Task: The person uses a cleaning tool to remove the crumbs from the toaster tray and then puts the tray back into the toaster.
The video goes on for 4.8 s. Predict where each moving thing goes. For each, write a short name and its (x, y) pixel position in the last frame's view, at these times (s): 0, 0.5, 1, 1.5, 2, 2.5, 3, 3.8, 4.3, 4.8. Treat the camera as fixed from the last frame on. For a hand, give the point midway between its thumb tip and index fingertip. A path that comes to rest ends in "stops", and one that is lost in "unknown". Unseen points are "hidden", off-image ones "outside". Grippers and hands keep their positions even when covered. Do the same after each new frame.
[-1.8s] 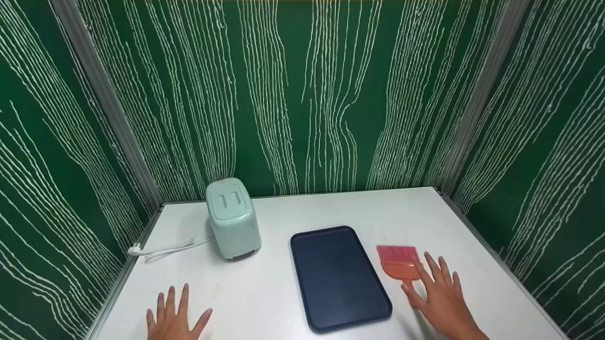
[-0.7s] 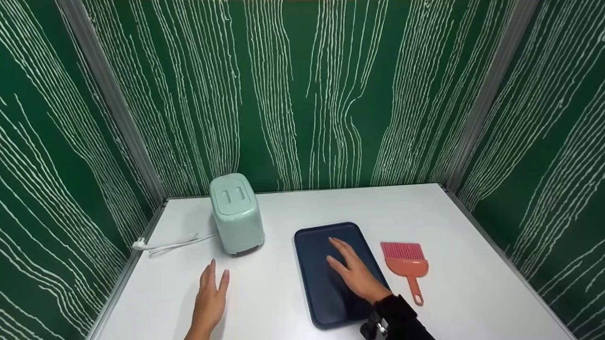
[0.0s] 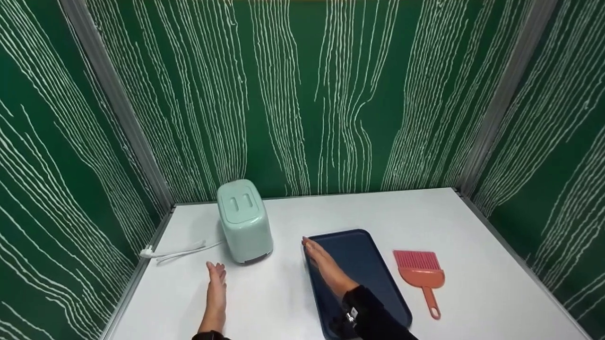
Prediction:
mint green toaster: (245, 222) (245, 222) (245, 222) (245, 222) (244, 221) (244, 220) (243, 222) (246, 231) (246, 238) (248, 245)
left hand: (227, 261) (230, 251) (227, 244) (228, 233) (232, 225) (235, 225) (234, 226) (233, 237) (234, 246) (233, 254)
right hand: (319, 241) (305, 237) (294, 229) unknown

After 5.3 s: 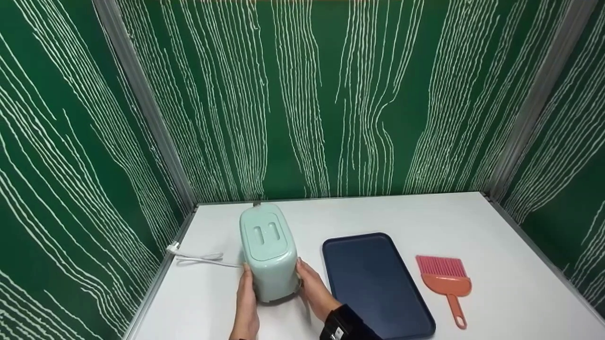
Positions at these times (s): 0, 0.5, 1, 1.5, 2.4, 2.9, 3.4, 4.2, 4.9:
mint green toaster: (269, 252) (276, 260) (279, 268) (282, 271) (280, 265) (281, 260) (282, 256) stops
left hand: (256, 262) (265, 269) (268, 277) (268, 283) (277, 288) (279, 284) stops

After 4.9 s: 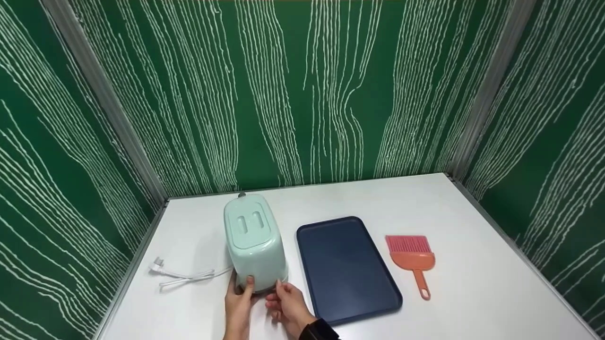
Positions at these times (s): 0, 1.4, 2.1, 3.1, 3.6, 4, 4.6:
metal crumb tray: hidden hidden (265, 293) (272, 295) (274, 297) (277, 299) (280, 304)
right hand: (288, 283) (289, 283) (289, 287) (292, 297) (295, 303) (299, 308) (305, 318)

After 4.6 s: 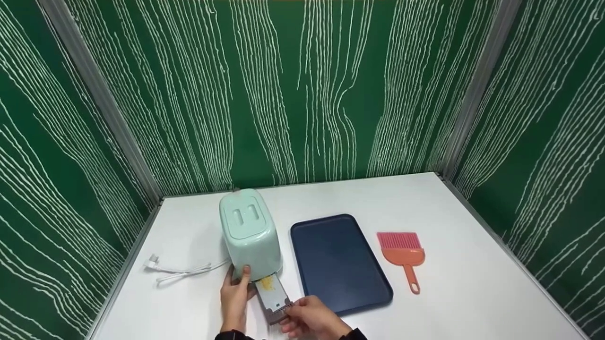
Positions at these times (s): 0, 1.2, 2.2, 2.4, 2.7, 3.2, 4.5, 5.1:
metal crumb tray: (273, 297) (285, 302) (290, 294) (291, 294) (291, 294) (293, 293) (308, 277) (314, 264)
left hand: (252, 262) (252, 263) (252, 262) (249, 261) (248, 265) (246, 267) (301, 294) (322, 290)
right hand: (298, 311) (320, 319) (327, 315) (328, 314) (326, 315) (328, 314) (336, 301) (332, 290)

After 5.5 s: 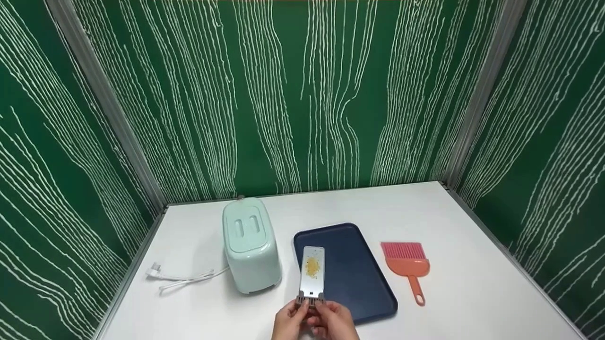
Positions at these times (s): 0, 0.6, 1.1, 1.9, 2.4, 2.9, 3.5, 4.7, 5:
left hand: (322, 296) (317, 294) (301, 288) (292, 283) stops
right hand: (327, 303) (321, 303) (330, 297) (393, 267) (423, 263) (424, 286) (430, 281) (438, 267) (439, 260)

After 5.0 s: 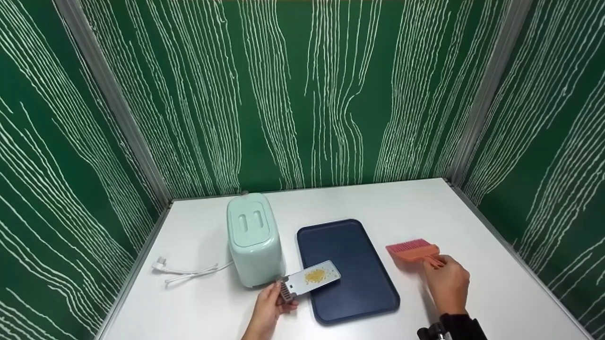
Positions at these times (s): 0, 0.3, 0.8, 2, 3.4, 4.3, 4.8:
orange brush with pink bristles: (416, 252) (418, 252) (424, 250) (328, 257) hidden (348, 259) (361, 262)
left hand: (297, 280) (297, 280) (297, 280) (309, 272) stops
right hand: (441, 257) (445, 248) (454, 243) (362, 240) unknown

